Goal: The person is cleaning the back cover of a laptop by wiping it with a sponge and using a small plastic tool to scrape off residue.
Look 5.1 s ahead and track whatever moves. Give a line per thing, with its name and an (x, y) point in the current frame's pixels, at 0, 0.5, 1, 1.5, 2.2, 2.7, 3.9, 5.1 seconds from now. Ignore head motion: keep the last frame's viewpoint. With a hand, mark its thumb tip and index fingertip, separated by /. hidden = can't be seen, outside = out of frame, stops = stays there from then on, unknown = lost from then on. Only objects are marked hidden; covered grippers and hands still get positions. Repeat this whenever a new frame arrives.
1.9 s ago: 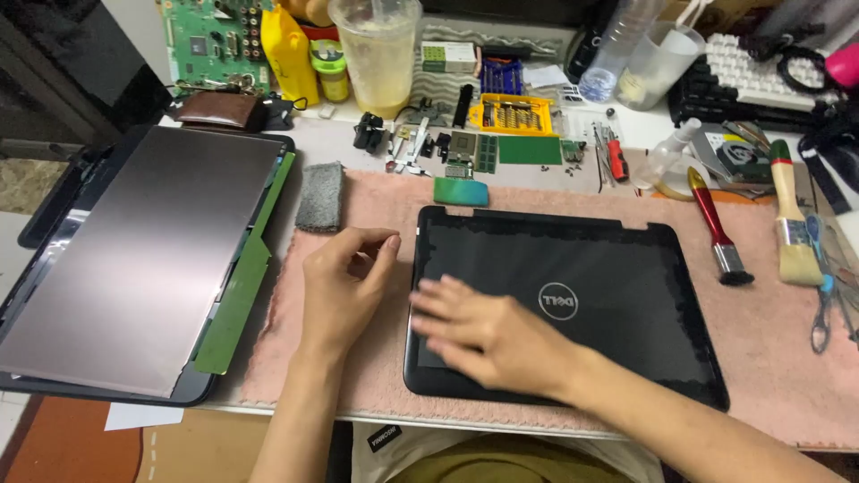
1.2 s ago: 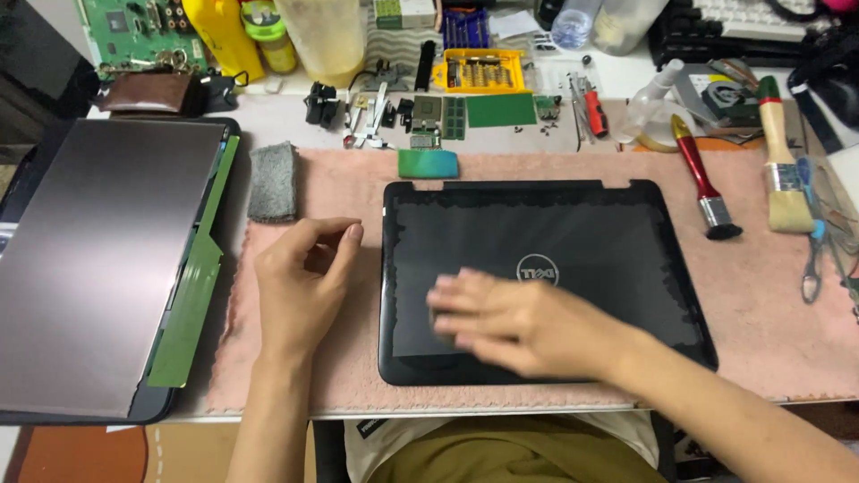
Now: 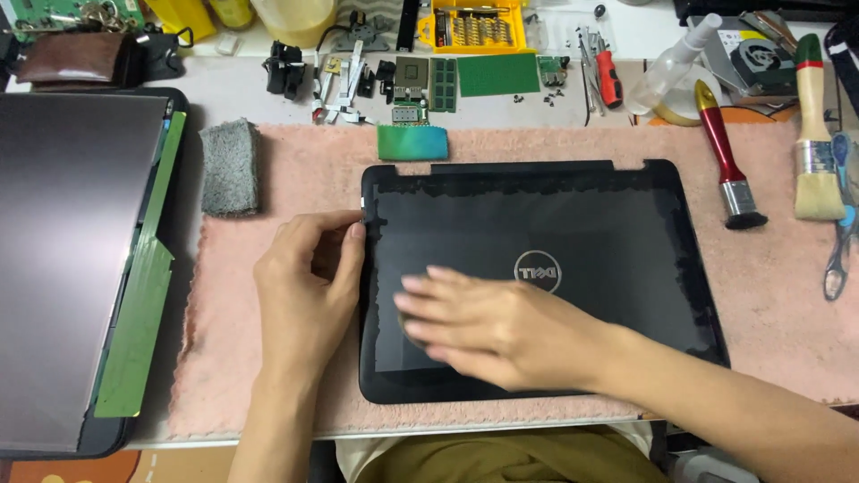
round tan sponge pad: hidden (419, 307) (445, 273) (473, 260) (461, 269) (453, 275) (497, 285) (453, 272)
left hand: (354, 229)/(361, 222) (354, 232)/(360, 225) (362, 239)/(364, 232) (372, 243)/(364, 232) stops
right hand: (432, 359)/(400, 330) (438, 339)/(407, 310) (462, 303)/(430, 270) (481, 288)/(457, 254) (447, 271)/(424, 237) (453, 308)/(427, 270) (507, 315)/(483, 270) (465, 305)/(436, 266)

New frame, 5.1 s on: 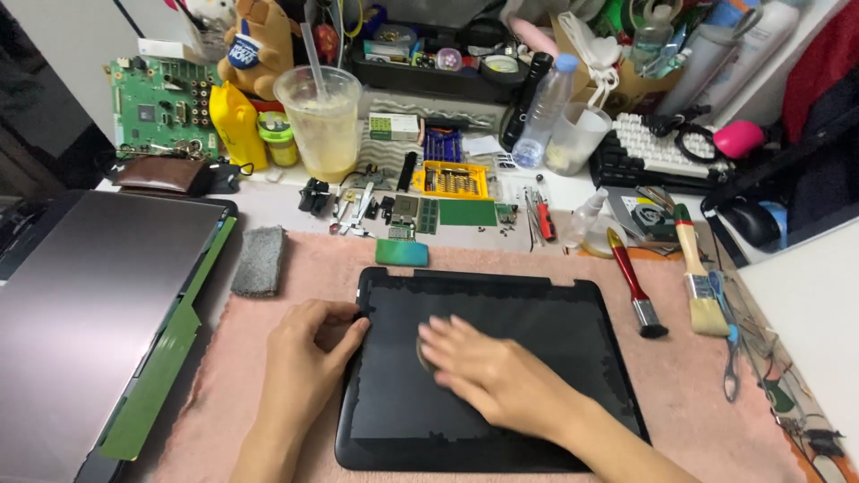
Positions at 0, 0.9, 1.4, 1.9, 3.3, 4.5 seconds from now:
round tan sponge pad: (431, 352) (476, 309) (481, 325) (500, 338) (503, 384) (513, 299)
right hand: (440, 380)/(418, 345) (468, 324)/(457, 298) (478, 346)/(463, 313) (505, 371)/(488, 323) (491, 453)/(484, 372) (488, 337)/(497, 283)

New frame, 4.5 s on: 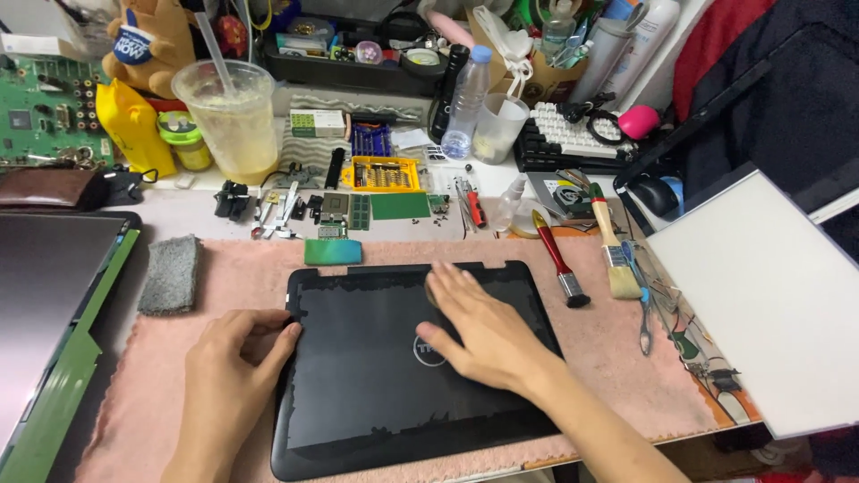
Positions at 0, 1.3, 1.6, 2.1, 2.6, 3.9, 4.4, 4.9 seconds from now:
round tan sponge pad: (442, 287) (512, 330) (480, 340) (518, 333) (525, 372) (467, 300) (306, 305) (454, 297)
left hand: (293, 332)/(289, 325) (291, 333)/(287, 327) (290, 332)/(286, 323) (284, 331)/(279, 323) (286, 333)/(282, 324) (306, 331)/(294, 316) (269, 331)/(281, 291) (270, 336)/(281, 298)
right hand: (418, 327)/(427, 273) (499, 389)/(497, 314) (461, 419)/(457, 326) (488, 398)/(508, 314) (510, 454)/(511, 357) (446, 350)/(459, 279) (266, 379)/(298, 293) (443, 343)/(446, 281)

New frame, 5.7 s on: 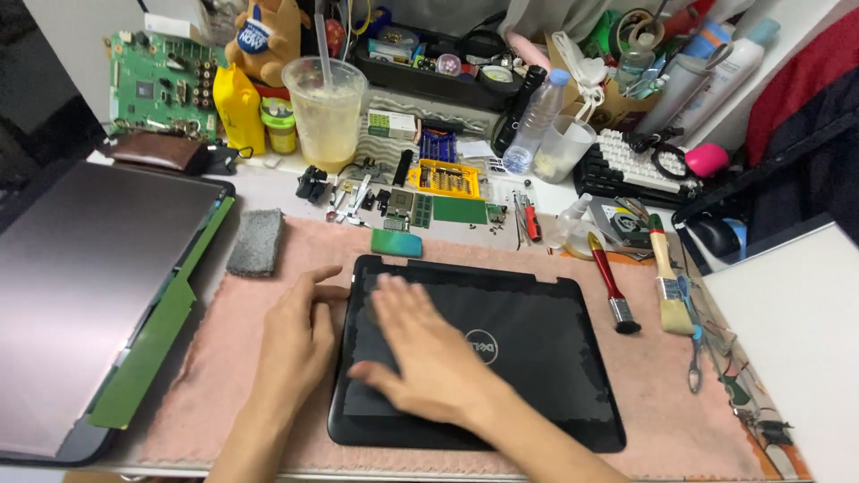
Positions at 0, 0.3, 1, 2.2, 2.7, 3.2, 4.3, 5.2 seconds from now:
round tan sponge pad: (388, 305) (393, 312) (515, 327) (496, 352) (427, 357) (586, 386) (362, 392) (460, 300)
left hand: (318, 310)/(340, 270) (314, 306)/(335, 272) (312, 305)/(331, 271) (312, 290)/(333, 271) (316, 287)/(334, 271) (324, 293)/(337, 277) (353, 377)/(356, 333) (383, 343)/(383, 317)
right hand: (347, 370)/(373, 291) (369, 363)/(380, 295) (486, 373)/(501, 309) (468, 429)/(473, 338) (408, 429)/(402, 345) (570, 466)/(574, 372) (463, 362)/(455, 327) (485, 311)/(490, 304)

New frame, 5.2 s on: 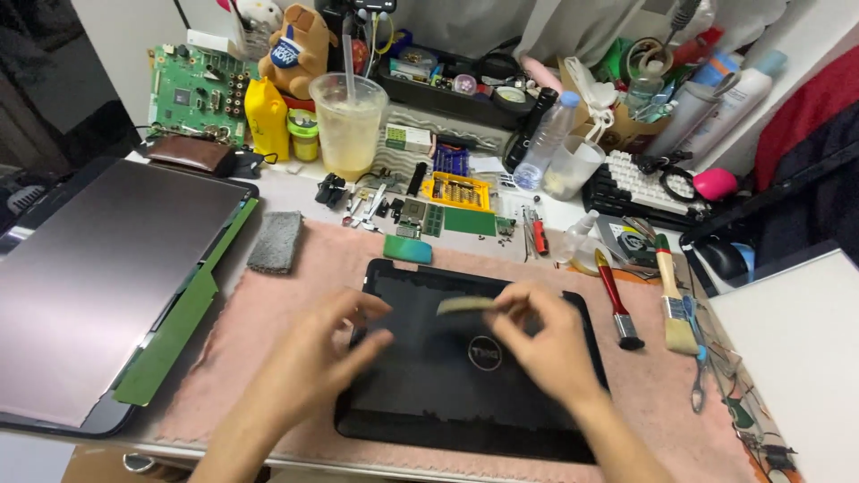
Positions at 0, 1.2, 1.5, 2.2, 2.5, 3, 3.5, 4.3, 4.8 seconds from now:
round tan sponge pad: (464, 306) (470, 255) stops
folded gray cloth: (277, 241) (394, 262) (432, 288) (395, 293) (379, 397) (394, 299) (391, 450) (416, 442) (420, 294)
left hand: (388, 342)/(390, 318) (346, 253)/(367, 254) (406, 306)/(407, 295) (336, 297)/(338, 321) (338, 300)/(336, 294) (340, 308)/(342, 305) stops
right hand: (489, 318)/(494, 311) (420, 294)/(430, 241) (419, 299)/(407, 291) (415, 309)/(367, 270) (407, 426)/(350, 374) (399, 327)/(376, 273) outside/(365, 420) (417, 473)/(388, 408) (416, 312)/(408, 276)

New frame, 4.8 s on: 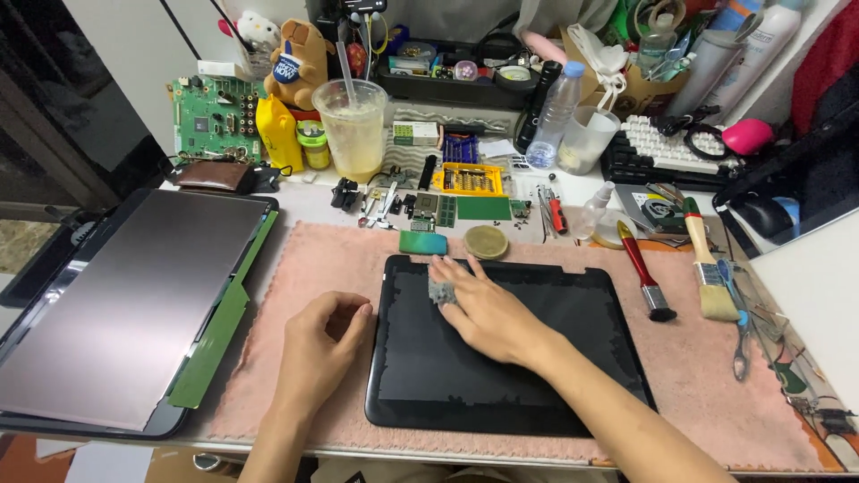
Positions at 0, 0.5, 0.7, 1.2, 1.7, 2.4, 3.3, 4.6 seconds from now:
folded gray cloth: (444, 284) (492, 391) (483, 300) (495, 416) (485, 283) (519, 290) (533, 291) (605, 411)
left hand: (366, 312)/(370, 308) (370, 312)/(374, 311) (368, 311)/(373, 308) (368, 312)/(372, 309) (368, 311)/(371, 307) (409, 320)/(408, 313) (441, 321)/(443, 318) (421, 317)/(422, 311)
right hand: (441, 303)/(430, 268) (501, 419)/(462, 375) (489, 315)/(462, 283) (505, 451)/(461, 398) (483, 299)/(470, 264) (521, 304)/(500, 270) (539, 310)/(516, 273) (627, 441)/(571, 387)

